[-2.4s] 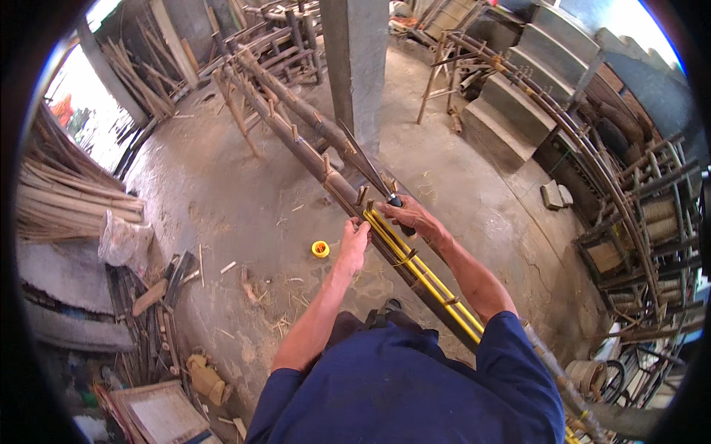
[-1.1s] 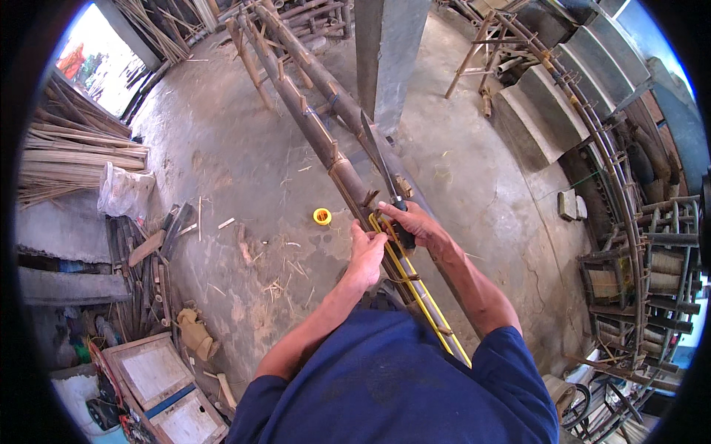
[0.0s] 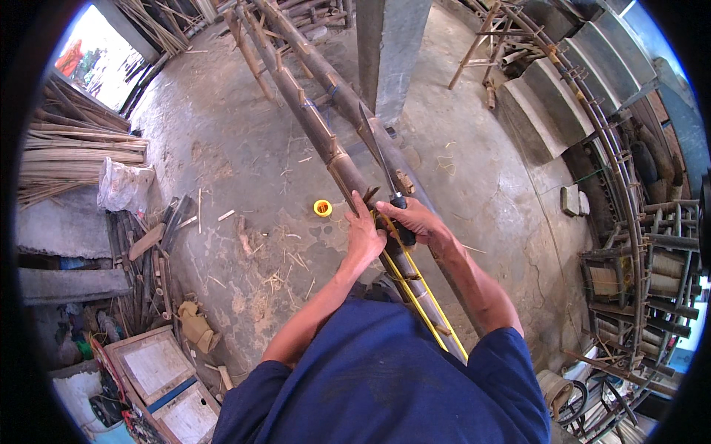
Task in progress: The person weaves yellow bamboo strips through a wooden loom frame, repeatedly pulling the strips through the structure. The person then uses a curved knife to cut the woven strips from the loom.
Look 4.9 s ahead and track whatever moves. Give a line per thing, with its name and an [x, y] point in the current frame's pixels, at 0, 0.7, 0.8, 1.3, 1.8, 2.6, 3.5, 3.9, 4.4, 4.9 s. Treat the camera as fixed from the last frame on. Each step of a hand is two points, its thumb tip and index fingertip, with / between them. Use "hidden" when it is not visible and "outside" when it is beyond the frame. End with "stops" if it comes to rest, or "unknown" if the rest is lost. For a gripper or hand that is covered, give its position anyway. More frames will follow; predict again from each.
long knife with black handle: [386, 172] [383, 184] [382, 182] [384, 184] [384, 182] [382, 171] [375, 174] [400, 142] [513, 216] [475, 229]
bundle of yellow strips: [418, 295] [417, 301] [416, 302] [420, 298] [415, 294] [417, 289] [429, 297] [451, 302] [445, 311] [447, 320]
left hand: [379, 232]/[350, 192] [372, 232]/[336, 200] [371, 231]/[334, 205] [376, 234]/[354, 203] [369, 233]/[347, 196] [388, 230]/[367, 214] [403, 231]/[409, 239] [429, 224]/[439, 243] [431, 230]/[438, 249] [446, 241]/[442, 252]
right hand: [380, 205]/[384, 217] [372, 207]/[378, 218] [372, 206]/[378, 218] [376, 206]/[378, 217] [374, 205]/[379, 219] [376, 207]/[380, 212] [379, 210]/[387, 217] [412, 196]/[421, 199] [562, 238]/[570, 230] [517, 234]/[521, 226]

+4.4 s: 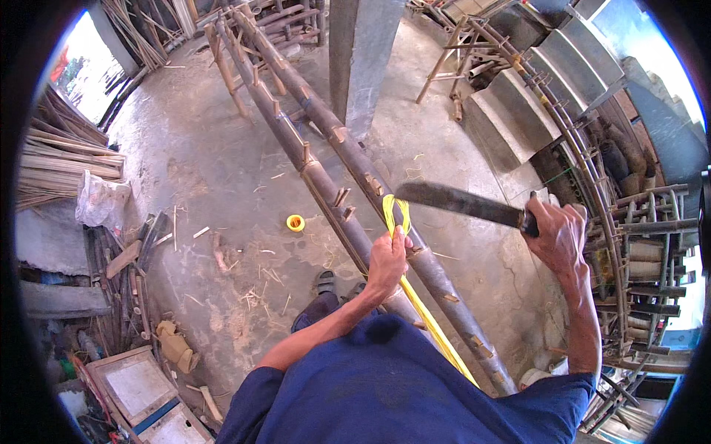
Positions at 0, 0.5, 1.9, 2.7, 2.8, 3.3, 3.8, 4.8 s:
long knife with black handle: [478, 206] [445, 224] [466, 241] [463, 235] [453, 235] [383, 218] [574, 159] [457, 245]
bundle of yellow strips: [420, 305] [423, 314] [397, 311] [392, 304] [392, 304] [396, 307] [385, 310] [400, 314]
left hand: [401, 228]/[409, 246] [416, 236]/[413, 249] [390, 248]/[392, 262] [391, 254]/[391, 254] [393, 255]/[393, 252] [395, 249]/[396, 257] [385, 245]/[390, 262] [395, 259]/[392, 261]
right hand: [528, 223]/[535, 214] [484, 225]/[487, 216] [513, 242]/[518, 242] [507, 236]/[511, 230] [498, 238]/[501, 232] [430, 211]/[437, 205] [574, 192]/[579, 189] [501, 250]/[505, 246]

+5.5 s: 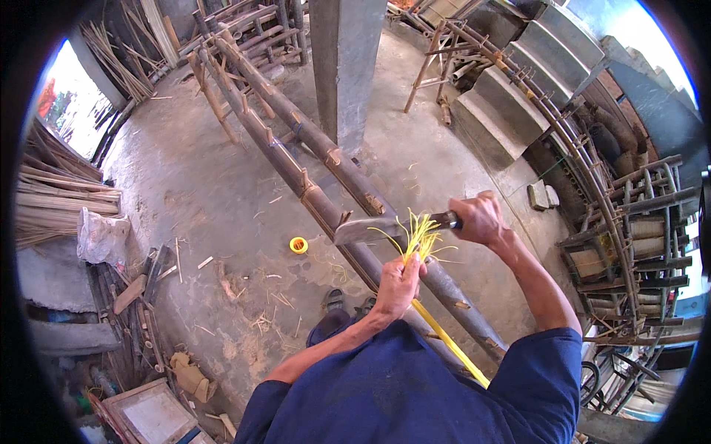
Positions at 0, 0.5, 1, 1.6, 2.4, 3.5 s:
long knife with black handle: [398, 225] [407, 141] [305, 146] [311, 142] stops
bundle of yellow strips: [435, 325] [415, 321] [403, 293] [409, 330] [451, 374] [456, 415]
left hand: [418, 264]/[424, 277] [400, 264]/[407, 281] [403, 272]/[411, 289] [408, 278]/[407, 294] [408, 262]/[404, 278] [376, 317]/[365, 324]
right hand: [463, 213]/[463, 208] [445, 169]/[454, 165] [351, 148]/[347, 134] [390, 167]/[392, 151] [356, 312]/[354, 316] [408, 414]/[402, 412]

